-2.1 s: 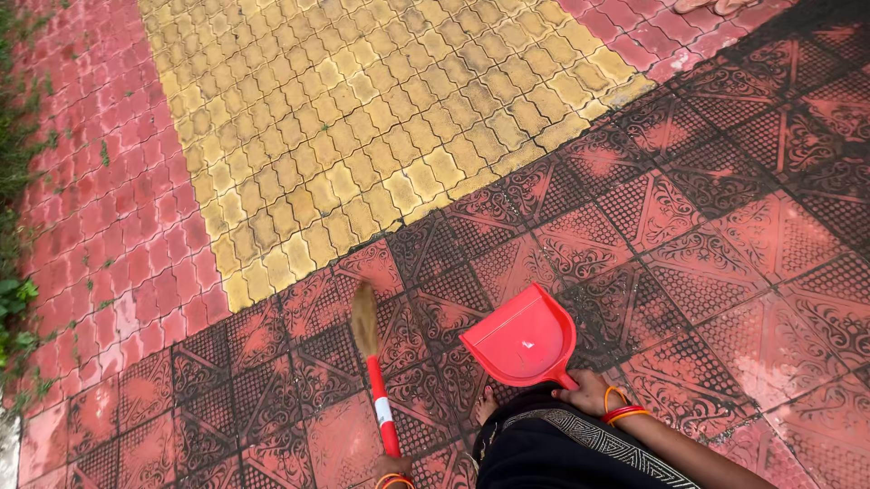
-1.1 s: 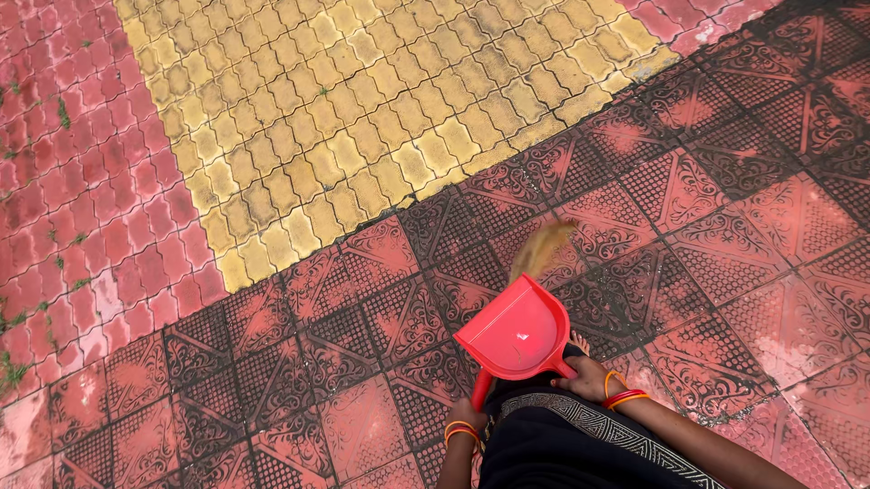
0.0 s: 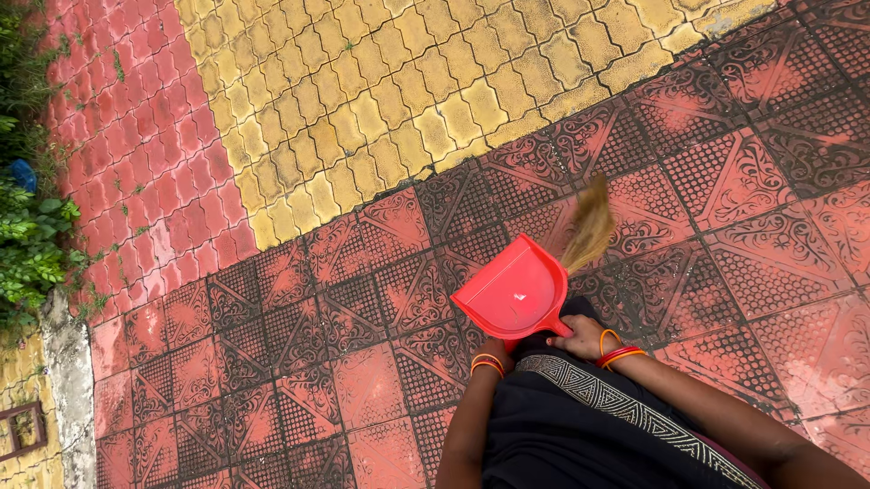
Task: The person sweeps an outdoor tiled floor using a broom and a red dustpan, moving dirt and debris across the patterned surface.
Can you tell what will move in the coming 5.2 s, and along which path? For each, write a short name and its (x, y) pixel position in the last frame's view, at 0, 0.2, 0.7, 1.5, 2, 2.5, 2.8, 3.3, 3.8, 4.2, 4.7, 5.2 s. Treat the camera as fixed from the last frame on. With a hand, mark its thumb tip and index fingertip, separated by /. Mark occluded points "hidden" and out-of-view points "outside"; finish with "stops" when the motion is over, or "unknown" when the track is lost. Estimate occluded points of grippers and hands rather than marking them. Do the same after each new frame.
grass broom with red handle: (561, 269) (543, 255) (347, 288) (482, 200) (328, 240) (470, 141) (473, 146) (336, 195) (441, 145) (330, 158) (390, 150) (370, 131)
red plastic dustpan: (515, 292) (516, 286) (510, 256) (453, 232) (444, 202) (473, 179) (476, 179) (477, 171) (438, 169) (426, 157) (424, 157) (407, 127)
left hand: (512, 359)/(501, 345) (482, 367)/(469, 362) (396, 347)/(392, 356) (414, 305)/(409, 298) (382, 286)/(372, 290) (466, 255)/(452, 250) (443, 257)/(436, 257) (385, 243)/(381, 251) (408, 237)/(403, 234) (341, 236)/(334, 240) (392, 220)/(387, 218) (360, 213)/(355, 220)
right hand: (550, 343)/(557, 333) (553, 338)/(558, 328) (539, 303)/(547, 294) (473, 274)/(488, 262) (476, 234)/(491, 227) (504, 211)/(517, 201) (510, 211)/(517, 209) (504, 203)/(516, 206) (460, 202)/(470, 201) (444, 193)/(458, 187) (442, 192)/(453, 191) (432, 154)/(441, 150)

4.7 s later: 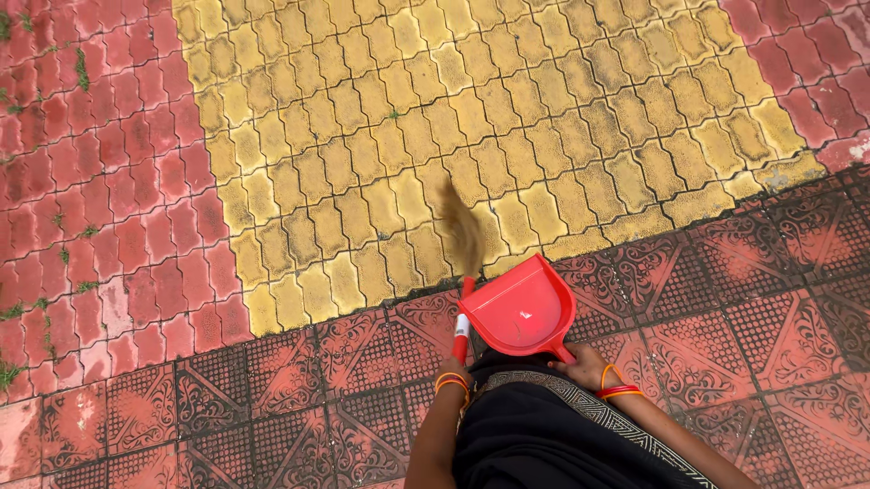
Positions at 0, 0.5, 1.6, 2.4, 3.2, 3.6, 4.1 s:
grass broom with red handle: (469, 283) (450, 260) (541, 188) (463, 186) (310, 180) (426, 196) (411, 185)
red plastic dustpan: (522, 310) (507, 273) (534, 235) (503, 200) (476, 199) (470, 203) (455, 187)
left hand: (470, 372)/(459, 365) (435, 365)/(425, 369) (484, 324)/(471, 320) (459, 275)/(446, 274) (359, 242)/(352, 250) (429, 278)/(417, 274) (402, 277)/(388, 284)
right hand: (551, 364)/(557, 359) (542, 317)/(544, 306) (573, 276)/(574, 266) (526, 241)/(538, 239) (499, 241)/(510, 241) (494, 241)/(503, 238) (490, 223)/(497, 215)

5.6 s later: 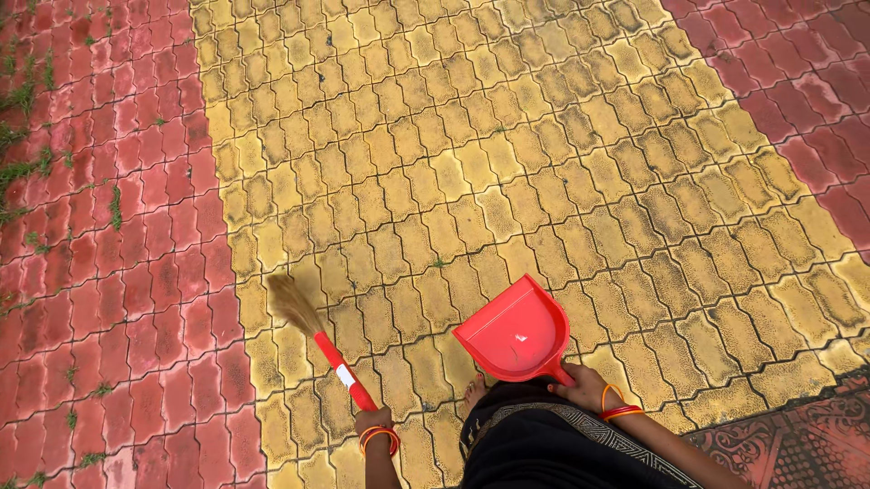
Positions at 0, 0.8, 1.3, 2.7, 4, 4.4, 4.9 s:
grass broom with red handle: (325, 342) (506, 256) (383, 270) (374, 226) (394, 174) (518, 139) (354, 142)
red plastic dustpan: (517, 334) (487, 300) (523, 271) (500, 229) (483, 172) (487, 161) (490, 150)
left hand: (384, 409)/(382, 417) (468, 391)/(454, 384) (429, 320)/(424, 328) (409, 286)/(400, 292) (433, 227)/(427, 232) (479, 220)/(469, 219) (388, 211)/(383, 220)
right hand: (550, 389)/(557, 379) (513, 344)/(522, 316) (559, 315)/(564, 307) (525, 270)/(535, 268) (508, 203)/(517, 204) (515, 190)/(521, 190) (514, 178)/(521, 178)

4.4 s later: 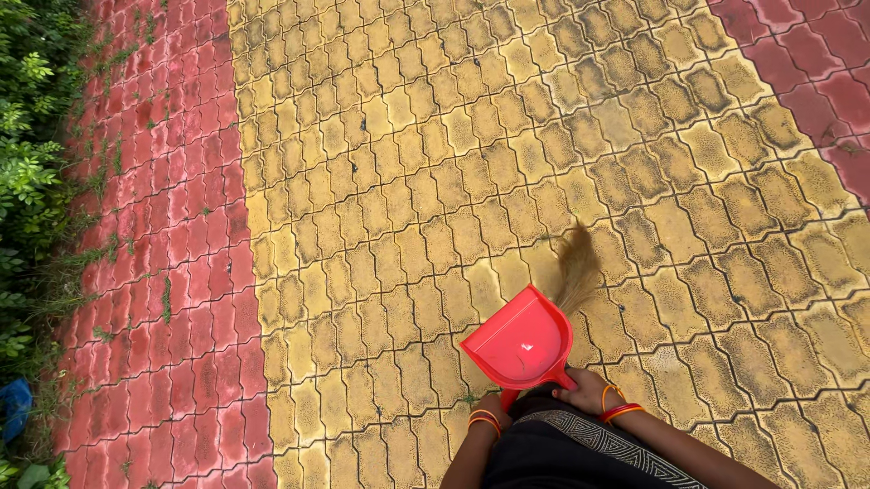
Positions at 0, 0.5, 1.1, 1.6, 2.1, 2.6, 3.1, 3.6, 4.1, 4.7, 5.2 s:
grass broom with red handle: (561, 308) (374, 304) (476, 256) (403, 232) (396, 229) (548, 236) (354, 203) (434, 175) (455, 147) (365, 140) (527, 128)
red plastic dustpan: (522, 342) (527, 322) (489, 284) (474, 273) (483, 230) (499, 221) (500, 208) (467, 174) (454, 171) (470, 141) (487, 130)
left hand: (510, 417)/(500, 405) (406, 397)/(401, 405) (443, 354)/(435, 351) (397, 332)/(388, 332) (422, 295)/(415, 300) (479, 290)/(470, 290) (389, 276)/(381, 288) (421, 250)/(415, 247) (396, 229)/(390, 228) (394, 186)/(389, 192) (482, 189)/(473, 190)
right hand: (554, 394)/(562, 385) (553, 372)/(563, 364) (505, 333)/(518, 330) (492, 316)/(505, 312) (508, 270)/(518, 261) (527, 258)/(536, 251) (525, 242)/(536, 241) (484, 208)/(497, 208) (463, 201)/(476, 202) (489, 171)/(500, 170) (507, 157)/(517, 156)

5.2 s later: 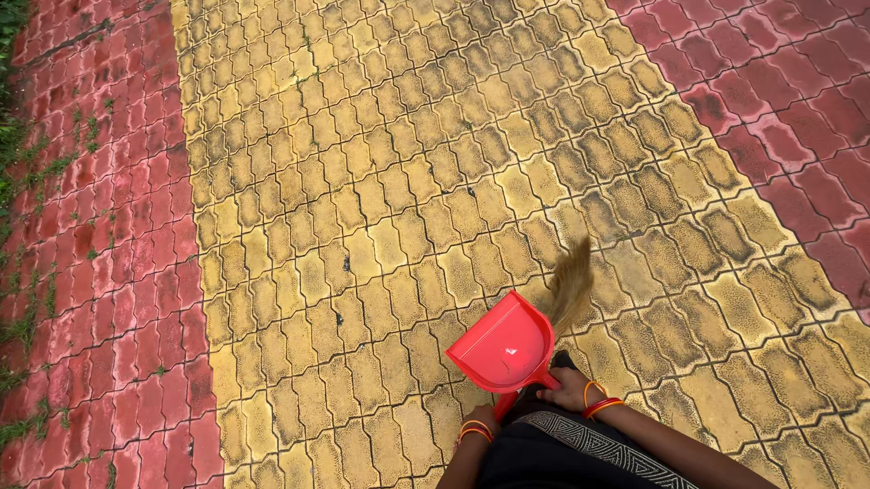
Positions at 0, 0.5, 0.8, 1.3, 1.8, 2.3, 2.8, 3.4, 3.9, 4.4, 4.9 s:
grass broom with red handle: (552, 336) (396, 326) (345, 345) (501, 289) (403, 268) (489, 271) (523, 280) (431, 325) (548, 301) (335, 303) (459, 260)
red plastic dustpan: (506, 346) (513, 347) (516, 340) (483, 338) (504, 335) (509, 310) (510, 338) (522, 333) (500, 325) (472, 299) (439, 297)
left hand: (507, 424)/(494, 415) (429, 428)/(418, 431) (395, 394)/(391, 402) (471, 403)/(466, 389) (422, 363)/(411, 367) (483, 396)/(472, 378) (476, 426)/(465, 414) (458, 422)/(445, 415) (475, 421)/(465, 406) (369, 374)/(362, 379) (420, 389)/(413, 389)
right hand: (537, 396)/(546, 381) (545, 393)/(554, 383) (543, 389)/(555, 379) (510, 386)/(520, 375) (531, 389)/(542, 386) (541, 371)/(542, 369) (548, 397)/(546, 385) (557, 392)/(558, 385) (535, 384)/(536, 368) (499, 356)/(502, 346) (457, 352)/(464, 348)

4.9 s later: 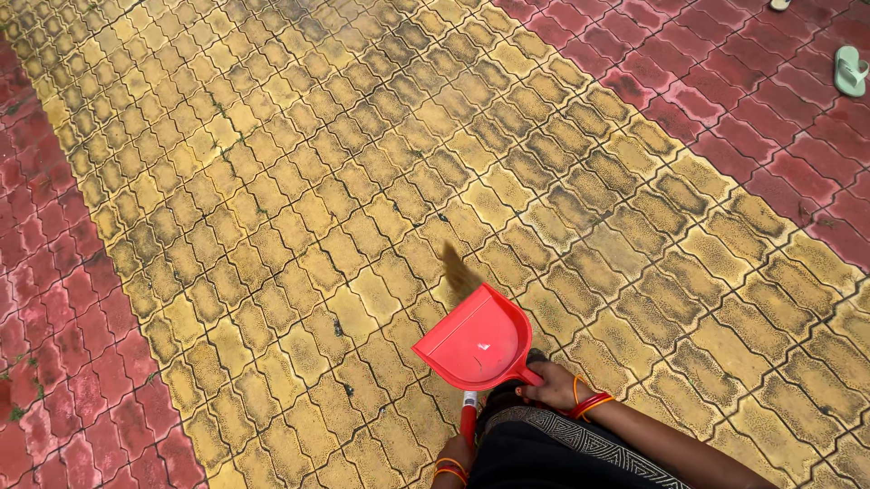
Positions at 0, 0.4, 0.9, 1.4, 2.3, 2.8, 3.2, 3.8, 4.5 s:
grass broom with red handle: (469, 293) (457, 295) (330, 344) (499, 287) (359, 309) (506, 269) (360, 283) (356, 282) (318, 274)
red plastic dustpan: (477, 341) (454, 353) (446, 345) (457, 304) (475, 275) (444, 278) (422, 273) (403, 275) (380, 264)
left hand: (477, 440)/(468, 442) (437, 440)/(430, 434) (377, 416)/(371, 418) (501, 388)/(489, 379) (424, 361)/(421, 369) (473, 352)/(460, 347) (381, 388)/(371, 396) (391, 358)/(382, 361) (357, 370)/(348, 374)
right hand: (519, 393)/(520, 385) (496, 403)/(501, 397) (490, 386)/(498, 382) (505, 336)/(505, 334) (520, 306)/(523, 307) (487, 308)/(488, 307) (460, 303)/(464, 303) (438, 308)/(444, 308) (422, 290)/(431, 279)

